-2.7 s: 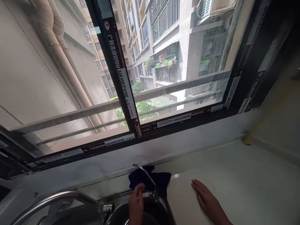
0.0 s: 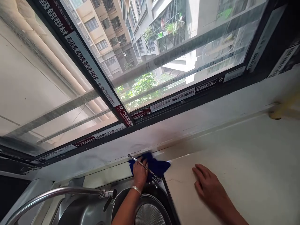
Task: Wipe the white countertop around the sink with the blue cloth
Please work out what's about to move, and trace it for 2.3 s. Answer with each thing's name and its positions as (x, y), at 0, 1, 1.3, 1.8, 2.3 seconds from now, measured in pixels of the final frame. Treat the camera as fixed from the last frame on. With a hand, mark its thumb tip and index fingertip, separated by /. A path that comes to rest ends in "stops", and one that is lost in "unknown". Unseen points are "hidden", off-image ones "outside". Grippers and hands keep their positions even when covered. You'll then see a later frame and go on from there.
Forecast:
blue cloth: (149, 166) (139, 168) (138, 170) (152, 162) (168, 158)
left hand: (147, 163)/(147, 159) (137, 164)/(139, 159) (132, 166)/(134, 160) (150, 160)/(154, 155) (167, 154)/(171, 152)

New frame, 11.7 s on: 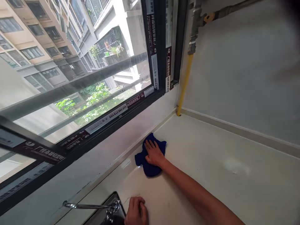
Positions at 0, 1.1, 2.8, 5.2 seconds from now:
blue cloth: (151, 155) (145, 219) outside (283, 164)
left hand: (139, 203)/(144, 203) outside outside unknown
right hand: (148, 156)/(145, 144) outside outside (263, 152)/(296, 154)

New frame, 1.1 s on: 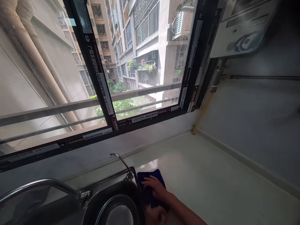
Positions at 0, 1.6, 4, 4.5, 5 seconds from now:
blue cloth: (151, 187) outside (278, 195) (217, 157) (183, 145)
left hand: (161, 216)/(166, 218) outside unknown
right hand: (155, 194)/(143, 189) outside (261, 181)/(292, 192) (210, 151)/(220, 148) (177, 142)/(182, 137)

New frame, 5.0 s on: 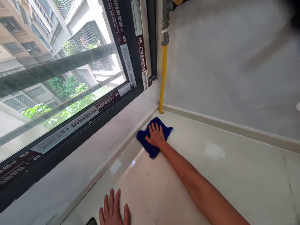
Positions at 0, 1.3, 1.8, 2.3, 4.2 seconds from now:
blue cloth: (154, 136) (122, 190) outside outside (198, 161)
right hand: (146, 136)/(150, 126) (120, 194)/(108, 182) outside outside (189, 162)/(183, 147)

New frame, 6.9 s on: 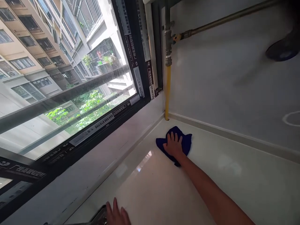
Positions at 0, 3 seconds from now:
blue cloth: (175, 145) outside
left hand: (120, 209)/(114, 200) outside
right hand: (166, 144)/(169, 135) outside

